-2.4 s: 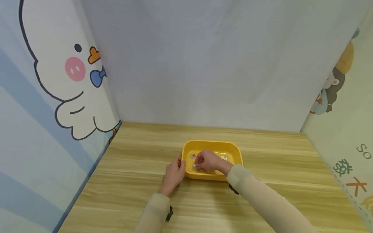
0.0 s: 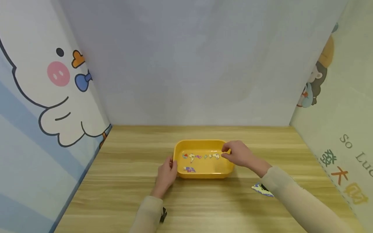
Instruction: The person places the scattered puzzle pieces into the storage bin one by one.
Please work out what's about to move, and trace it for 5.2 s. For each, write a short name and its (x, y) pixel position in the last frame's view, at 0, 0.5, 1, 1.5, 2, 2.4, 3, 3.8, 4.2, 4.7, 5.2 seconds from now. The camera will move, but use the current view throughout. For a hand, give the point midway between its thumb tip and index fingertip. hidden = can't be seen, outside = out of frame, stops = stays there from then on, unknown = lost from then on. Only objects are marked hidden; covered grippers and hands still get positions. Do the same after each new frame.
yellow and blue puzzle piece: (262, 190) (262, 190) (262, 190) (262, 190) (264, 189) (265, 190) (264, 186) (255, 183) (244, 169) (228, 158) (219, 159)
right hand: (217, 152) (226, 154) (237, 160) (250, 182) (252, 184) (253, 183) (249, 178) (251, 172) (244, 164) (229, 154) (219, 154)

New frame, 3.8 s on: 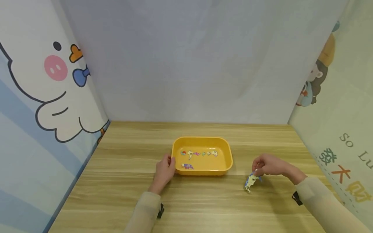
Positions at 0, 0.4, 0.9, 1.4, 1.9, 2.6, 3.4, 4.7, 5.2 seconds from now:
yellow and blue puzzle piece: (252, 181) (241, 167) (226, 156) (217, 157) (213, 157) (211, 161) (209, 164) stops
right hand: (248, 170) (242, 162) (227, 152) (217, 152) (214, 152) (211, 155) (211, 160) (211, 159) (214, 152)

